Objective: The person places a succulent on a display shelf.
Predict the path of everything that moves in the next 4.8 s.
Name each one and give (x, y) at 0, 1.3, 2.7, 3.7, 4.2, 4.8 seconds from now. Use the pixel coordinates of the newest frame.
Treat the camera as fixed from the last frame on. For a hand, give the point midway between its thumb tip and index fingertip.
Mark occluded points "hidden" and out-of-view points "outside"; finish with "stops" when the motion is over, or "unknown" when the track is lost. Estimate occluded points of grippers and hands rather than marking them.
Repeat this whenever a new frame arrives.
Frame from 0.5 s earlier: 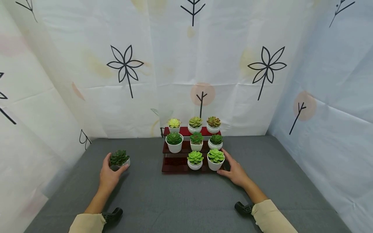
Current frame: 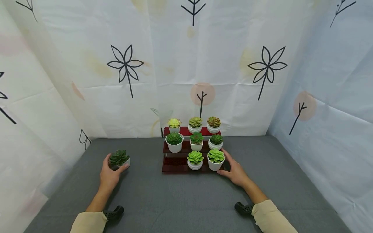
dark green succulent in white square pot: (120, 161) (122, 160) (142, 163) (153, 161) (157, 160) (163, 161)
left hand: (115, 160) (118, 164) (137, 166) (148, 164) (154, 163) (160, 163)

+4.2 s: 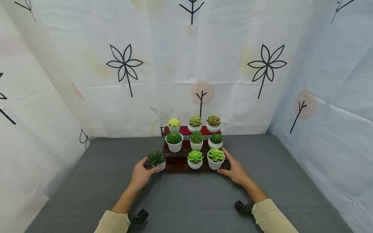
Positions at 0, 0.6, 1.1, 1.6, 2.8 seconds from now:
dark green succulent in white square pot: (157, 160) (163, 160) (168, 160) (172, 159) (172, 159)
left hand: (154, 162) (160, 162) (164, 162) stops

